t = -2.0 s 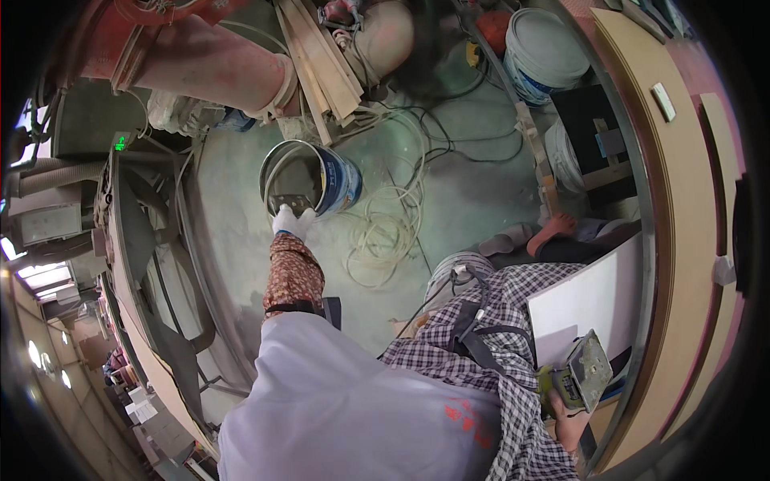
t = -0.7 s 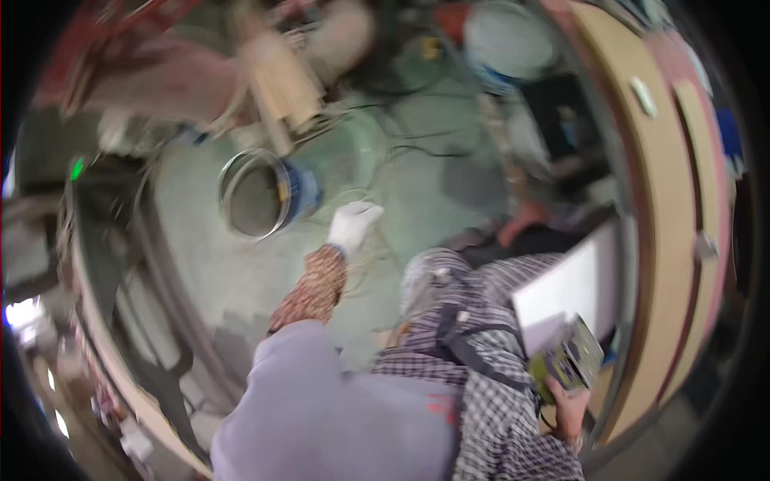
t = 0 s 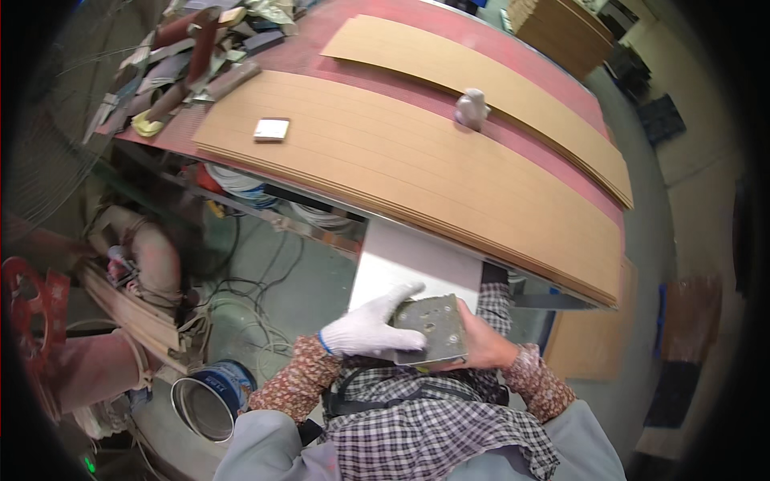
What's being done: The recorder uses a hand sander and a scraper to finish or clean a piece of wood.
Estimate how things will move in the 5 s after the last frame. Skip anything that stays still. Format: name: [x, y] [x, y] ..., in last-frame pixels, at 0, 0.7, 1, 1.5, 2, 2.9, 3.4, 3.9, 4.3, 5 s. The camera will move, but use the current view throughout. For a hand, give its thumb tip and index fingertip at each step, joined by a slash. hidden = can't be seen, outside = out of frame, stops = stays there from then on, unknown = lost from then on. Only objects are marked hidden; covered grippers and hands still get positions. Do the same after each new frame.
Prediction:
green and grey palm sander: [430, 332] [438, 312] [437, 317] [434, 317] [438, 321] [421, 280] [421, 280] [418, 283] [403, 264] [400, 277]
small metal scraper blade: hidden hidden hidden hidden hidden [449, 311] [463, 278] [429, 318] [372, 332] [457, 294]
left hand: [425, 345]/[417, 286] [280, 179]/[275, 182] [188, 110]/[182, 101] [176, 119]/[172, 123] [172, 115]/[176, 124] [431, 315]/[426, 319] [387, 282]/[362, 270] [422, 277]/[402, 259] [417, 299]/[368, 215] [382, 312]/[380, 230]
right hand: [432, 372]/[439, 296] [481, 303]/[463, 279] [474, 300]/[463, 282] [465, 302]/[454, 290] [478, 305]/[467, 300] [449, 330]/[451, 297] [465, 285]/[469, 283] [428, 321]/[439, 321] [374, 343]/[380, 335] [461, 297]/[455, 309]

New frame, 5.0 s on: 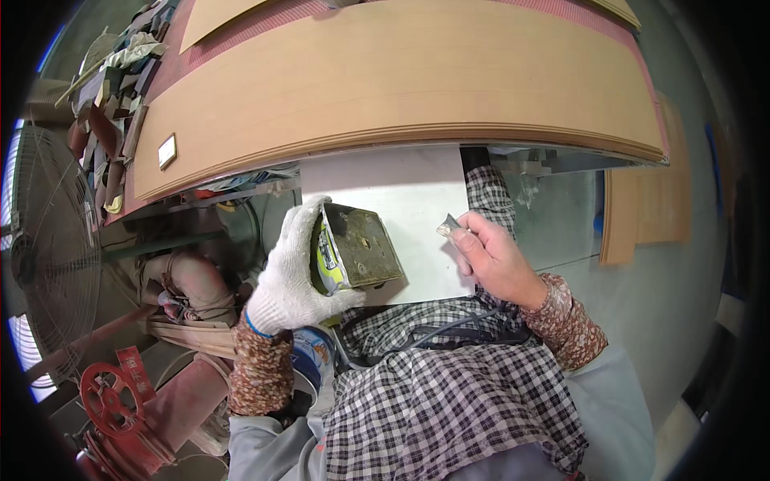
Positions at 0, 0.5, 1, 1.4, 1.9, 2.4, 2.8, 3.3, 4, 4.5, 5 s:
green and grey palm sander: [354, 247] [357, 257] [355, 254] [355, 254] [355, 252] [376, 263] [371, 255] [375, 257] [379, 258] [384, 258] [379, 254]
small metal scraper blade: [450, 227] [396, 244] [380, 264] [380, 251] [377, 255] [407, 239] [404, 240] [402, 269] [400, 271] [400, 268] [389, 257]
left hand: [354, 287]/[314, 198] [359, 299]/[325, 210] [367, 292]/[325, 206] [371, 291]/[328, 209] [369, 288]/[329, 208] [381, 318]/[349, 215] [378, 311]/[342, 212] [380, 318]/[347, 215] [384, 314]/[354, 212] [385, 310]/[363, 212] [386, 308]/[356, 209]
right hand: [454, 232]/[454, 245] [407, 243]/[403, 249] [385, 270]/[397, 270] [386, 265]/[396, 267] [386, 267]/[395, 267] [412, 250]/[424, 255] [404, 254]/[420, 263] [414, 273]/[422, 279] [418, 272]/[424, 278] [410, 279]/[419, 285] [396, 268]/[406, 269]

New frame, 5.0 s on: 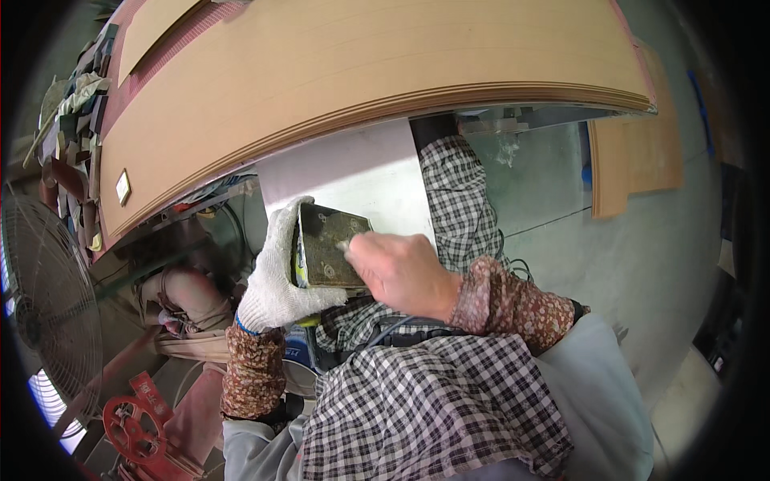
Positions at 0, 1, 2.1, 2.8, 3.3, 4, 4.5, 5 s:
green and grey palm sander: [330, 247] [335, 249] [335, 252] [330, 252] [328, 257] stops
small metal scraper blade: [344, 247] [358, 234] [355, 235] [343, 225] [339, 241] [332, 234] [335, 233] [339, 239]
left hand: [348, 301]/[303, 202] [342, 304]/[311, 203] [343, 311]/[317, 209] [339, 307]/[312, 207] [339, 317]/[316, 211] stops

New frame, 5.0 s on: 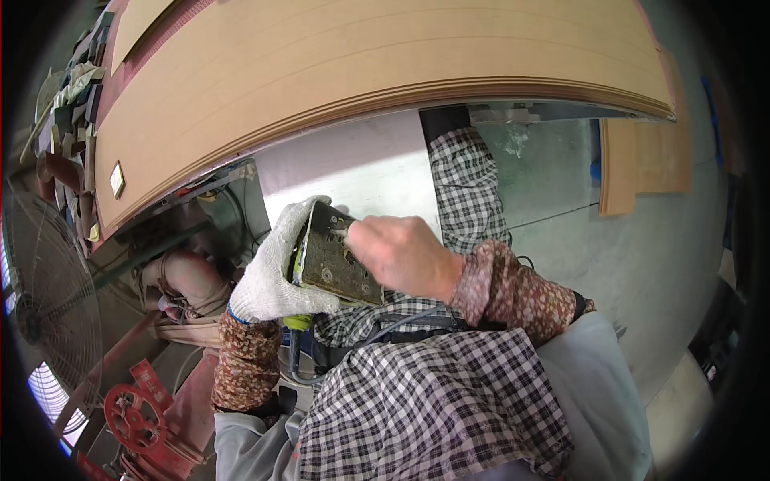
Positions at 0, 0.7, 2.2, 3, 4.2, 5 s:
green and grey palm sander: [332, 255] [340, 259] [335, 242] [324, 244] [325, 238] [318, 233]
small metal scraper blade: [342, 233] [361, 230] [359, 200] [345, 228] [362, 236] [347, 255]
left hand: [341, 314]/[323, 205] [347, 319]/[323, 209] [338, 275]/[303, 192] [341, 272]/[290, 201] [340, 269]/[290, 198] [337, 262]/[284, 189]
right hand: [352, 253]/[363, 255] [369, 250]/[381, 251] [359, 217]/[376, 219] [350, 233]/[362, 236] [359, 253]/[372, 260] [357, 249]/[370, 257]

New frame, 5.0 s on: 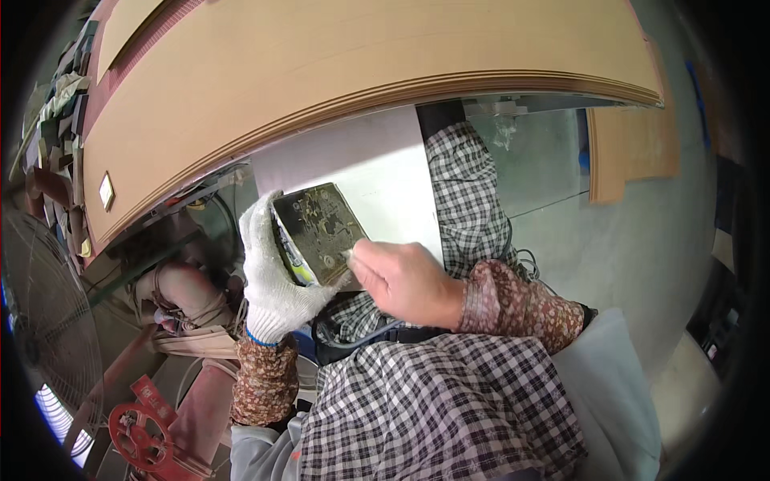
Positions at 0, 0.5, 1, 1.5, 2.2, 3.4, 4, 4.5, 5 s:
green and grey palm sander: [318, 234] [318, 236] [316, 235] [314, 233] [307, 226] [318, 237] [316, 238] [312, 233] [294, 220]
small metal scraper blade: [348, 255] [351, 247] [355, 232] [354, 226] [350, 235] [368, 260] [363, 234] [364, 231] [356, 226]
left hand: [338, 262]/[281, 192] [338, 265]/[280, 195] [338, 266]/[280, 199] [337, 265]/[279, 194] [323, 279]/[278, 182] [312, 288]/[306, 189] [316, 290]/[303, 188] [306, 276]/[301, 185] [292, 238]/[252, 180]
right hand: [357, 248]/[370, 256] [351, 258]/[363, 260] [353, 250]/[371, 254] [356, 236]/[372, 241] [360, 247]/[368, 248] [378, 270]/[385, 267] [376, 249]/[383, 248] [376, 244]/[382, 245] [368, 242]/[376, 242]

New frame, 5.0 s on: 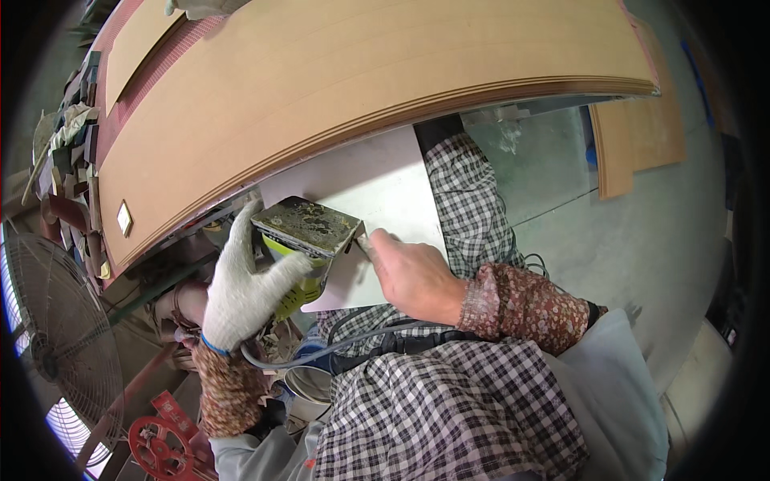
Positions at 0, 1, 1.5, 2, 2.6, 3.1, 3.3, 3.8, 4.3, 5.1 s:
green and grey palm sander: [303, 240] [312, 235] [313, 235] [315, 237] [316, 242] [316, 243] stops
small metal scraper blade: [363, 243] [362, 241] [361, 247] [358, 257] [362, 262] [365, 251] [365, 259] [367, 260] [370, 264] [365, 268]
left hand: [302, 257]/[262, 205] [335, 285]/[267, 213] [332, 268]/[268, 218] [333, 266]/[272, 222] [337, 270]/[275, 227] [344, 262]/[280, 232] [345, 269]/[277, 235] [353, 270]/[280, 241] [356, 271]/[279, 244] [352, 269]/[279, 250]
right hand: [375, 258]/[383, 257] [368, 249]/[380, 254] [366, 259]/[379, 266] [364, 264]/[379, 275] [366, 269]/[380, 277] [368, 260]/[382, 271] [370, 267]/[384, 277] [372, 266]/[384, 277] [375, 270]/[390, 282] [370, 272]/[386, 287]

